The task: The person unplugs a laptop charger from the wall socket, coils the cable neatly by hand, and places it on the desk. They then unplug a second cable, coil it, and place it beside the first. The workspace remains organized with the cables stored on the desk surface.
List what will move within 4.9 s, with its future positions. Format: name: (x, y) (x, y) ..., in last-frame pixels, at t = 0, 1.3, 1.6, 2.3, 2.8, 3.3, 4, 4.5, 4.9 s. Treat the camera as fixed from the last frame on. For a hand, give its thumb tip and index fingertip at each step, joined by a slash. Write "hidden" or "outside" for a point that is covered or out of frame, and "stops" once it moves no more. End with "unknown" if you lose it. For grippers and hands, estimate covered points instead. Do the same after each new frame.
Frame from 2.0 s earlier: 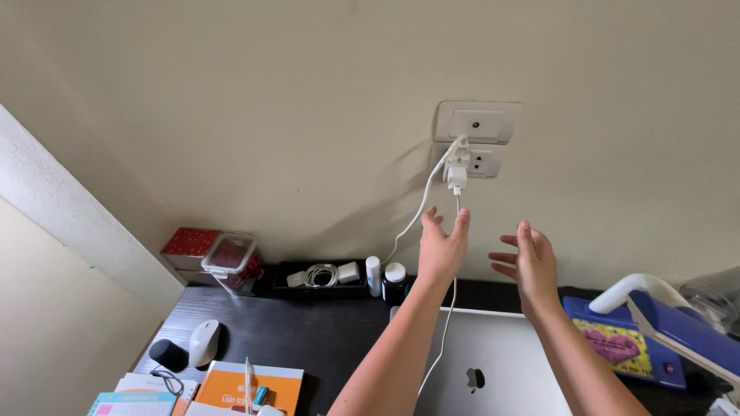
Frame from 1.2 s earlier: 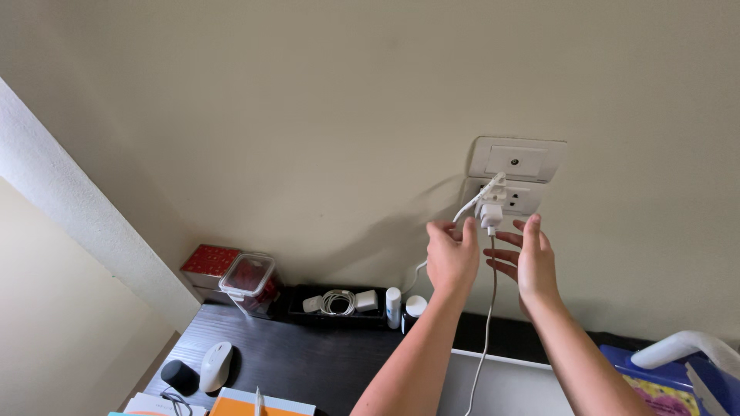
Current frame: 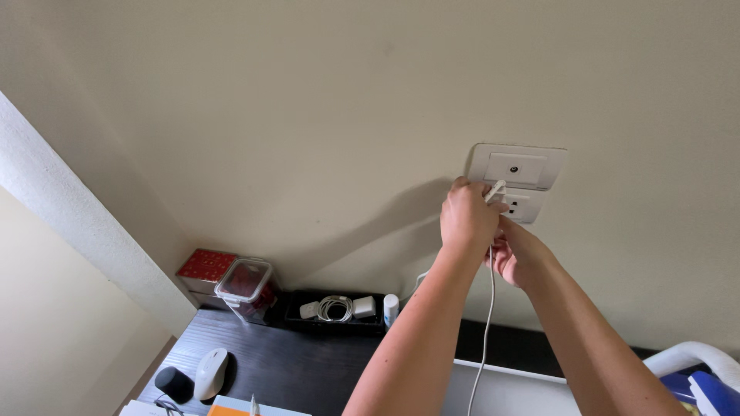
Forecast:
white charger adapter: hidden (570, 307) (569, 387) outside outside outside outside outside outside
white charging cable: (487, 324) outside (538, 398) outside outside outside outside outside outside
left hand: (504, 209)/(489, 195) (570, 349)/(542, 335) outside outside outside outside outside outside outside
right hand: (489, 213)/(487, 226) (585, 303)/(556, 297) (576, 381)/(555, 378) outside outside outside outside outside outside

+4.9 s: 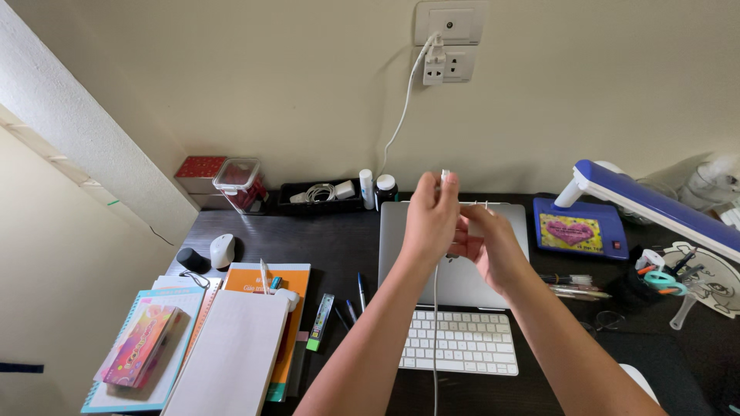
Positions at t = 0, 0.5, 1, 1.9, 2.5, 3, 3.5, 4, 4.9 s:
white charger adapter: (478, 222) (465, 247) (511, 184) (467, 191) (479, 212) (463, 183) (474, 162) hidden hidden
white charging cable: (436, 312) (455, 295) (491, 250) (481, 257) (416, 296) (407, 263) (405, 292) (473, 179) (429, 183)
left hand: (453, 176)/(454, 191) (389, 118)/(393, 130) (408, 212)/(404, 204) (437, 201)/(403, 161) (464, 237)/(461, 252) (425, 170)/(424, 187) (446, 177)/(446, 187) (451, 204)/(449, 228) (428, 177)/(420, 191)
right hand: (469, 207)/(449, 214) (437, 239)/(453, 249) (492, 164)/(502, 174) (437, 191)/(448, 192) (453, 227)/(466, 232) (434, 174)/(452, 184) (444, 151)/(447, 168) (504, 129)/(483, 132) (425, 200)/(451, 156)

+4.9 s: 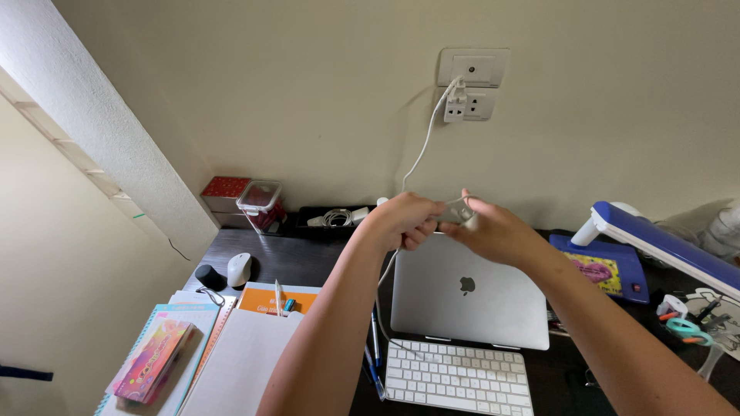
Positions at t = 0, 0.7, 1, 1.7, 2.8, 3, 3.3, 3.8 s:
white charger adapter: hidden (514, 178) (535, 190) (484, 215) (492, 216) (459, 242) (469, 206) hidden
white charging cable: (445, 211) (479, 205) (491, 215) (456, 204) (457, 230) (447, 232) (453, 224) (442, 208)
left hand: (444, 206)/(436, 218) (479, 224)/(473, 254) (470, 255)/(436, 271) (437, 214)/(419, 226) (424, 235)/(405, 242) (429, 211)/(419, 225) (442, 203)/(441, 209) (453, 216)/(442, 194)
right hand: (440, 227)/(467, 186) (517, 152)/(481, 162) (538, 156)/(472, 171) (454, 209)/(490, 206) (480, 183)/(435, 214) (427, 237)/(436, 252) (451, 184)/(444, 216) (452, 182)/(419, 203)

